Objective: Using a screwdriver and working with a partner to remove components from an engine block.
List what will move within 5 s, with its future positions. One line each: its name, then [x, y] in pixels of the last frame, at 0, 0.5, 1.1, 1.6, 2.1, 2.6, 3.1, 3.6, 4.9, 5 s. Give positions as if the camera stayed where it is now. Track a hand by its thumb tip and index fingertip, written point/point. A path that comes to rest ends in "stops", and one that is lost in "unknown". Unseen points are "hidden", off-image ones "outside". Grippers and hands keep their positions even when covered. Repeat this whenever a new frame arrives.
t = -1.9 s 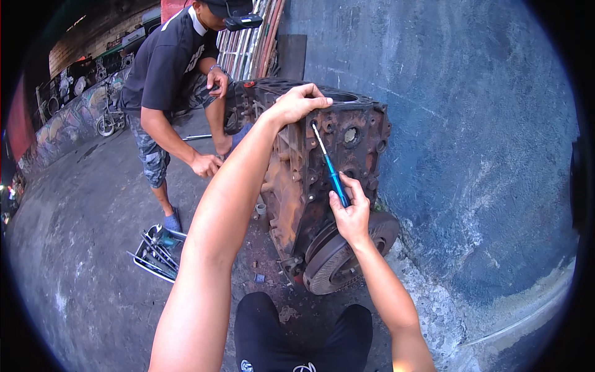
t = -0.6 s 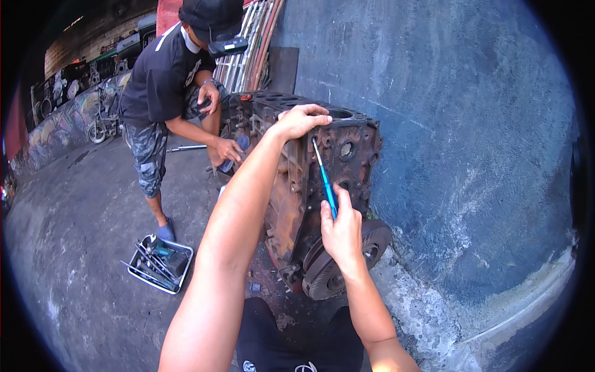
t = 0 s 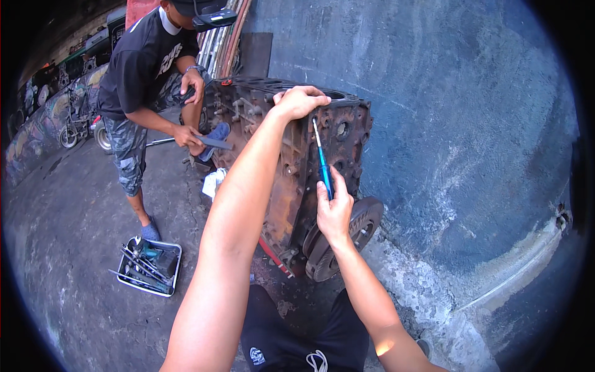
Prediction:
blue-handled screwdriver: [323, 160] [333, 158] [307, 160] [324, 159] [329, 161] [334, 146] [329, 144] [332, 143] [339, 141] [338, 146]
left hand: [330, 103]/[320, 98] [334, 105]/[324, 101] [329, 102]/[322, 99] [325, 101]/[315, 97] [324, 100]/[317, 96] [322, 101]/[315, 97] [315, 99]/[309, 96] [317, 100]/[311, 97] [324, 102]/[315, 99] [326, 102]/[315, 100]
right hand: [319, 183]/[330, 168] [335, 181]/[342, 168] [296, 182]/[306, 171] [320, 177]/[324, 167] [334, 187]/[343, 171] [347, 171]/[349, 148] [347, 168]/[345, 145] [347, 162]/[345, 140] [355, 164]/[352, 139] [353, 168]/[351, 143]

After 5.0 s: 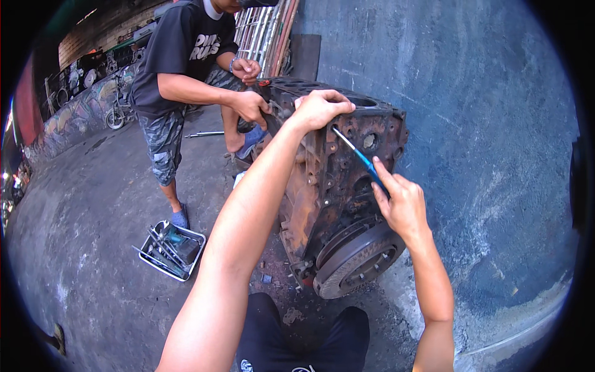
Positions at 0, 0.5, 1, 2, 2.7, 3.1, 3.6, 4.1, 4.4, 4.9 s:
blue-handled screwdriver: [362, 156] [362, 162] [367, 157] [347, 168] [336, 165] [333, 168] [320, 156] [326, 163] [322, 160] [319, 160]
right hand: [377, 183]/[376, 155] [371, 190]/[374, 164] [374, 179]/[377, 156] [349, 198]/[357, 173] [337, 170]/[340, 161] [330, 181]/[338, 165] [310, 172]/[326, 160] [318, 174]/[331, 162] [309, 181]/[328, 164] [305, 181]/[322, 165]

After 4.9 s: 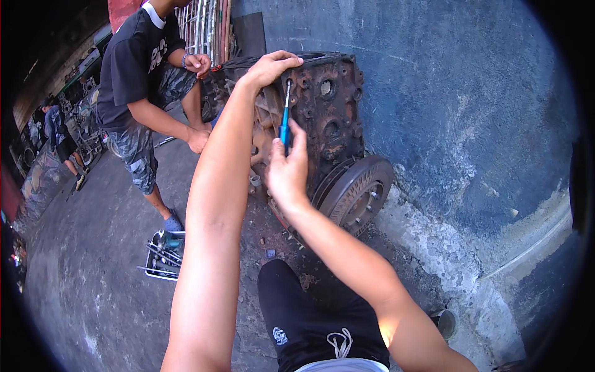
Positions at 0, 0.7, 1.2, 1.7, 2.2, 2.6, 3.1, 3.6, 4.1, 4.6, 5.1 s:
blue-handled screwdriver: [285, 117] [321, 127] [329, 101] [323, 111] [304, 111] [307, 124] [320, 88] [348, 71] [334, 93] [345, 69] [336, 130]
right hand: [277, 139]/[289, 121] [326, 149]/[329, 131] [345, 117]/[341, 103] [337, 121]/[332, 110] [298, 118]/[298, 112] [295, 160]/[290, 114] [340, 109]/[343, 106] [388, 74]/[356, 71] [365, 121]/[347, 102] [369, 75]/[351, 60] [354, 151]/[346, 122]

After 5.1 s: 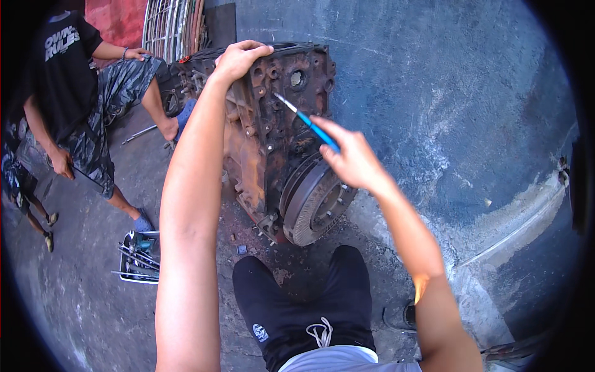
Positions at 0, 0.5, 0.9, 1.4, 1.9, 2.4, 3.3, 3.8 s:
blue-handled screwdriver: [308, 122] [304, 115] [283, 102] [280, 102] [296, 92] [318, 84] [295, 90] [306, 81]
left hand: [272, 49]/[267, 48] [262, 40]/[261, 46] [259, 44]/[265, 47] [258, 44]/[265, 46] [259, 45]/[265, 48] [257, 45]/[264, 48] [257, 48]/[252, 35] [257, 47]/[250, 30]
right hand: [325, 144]/[318, 114] [307, 146]/[315, 117] [281, 127]/[290, 102] [276, 125]/[286, 103] [291, 116]/[301, 95] [311, 110]/[321, 89] [289, 114]/[299, 95] [294, 106]/[305, 88]

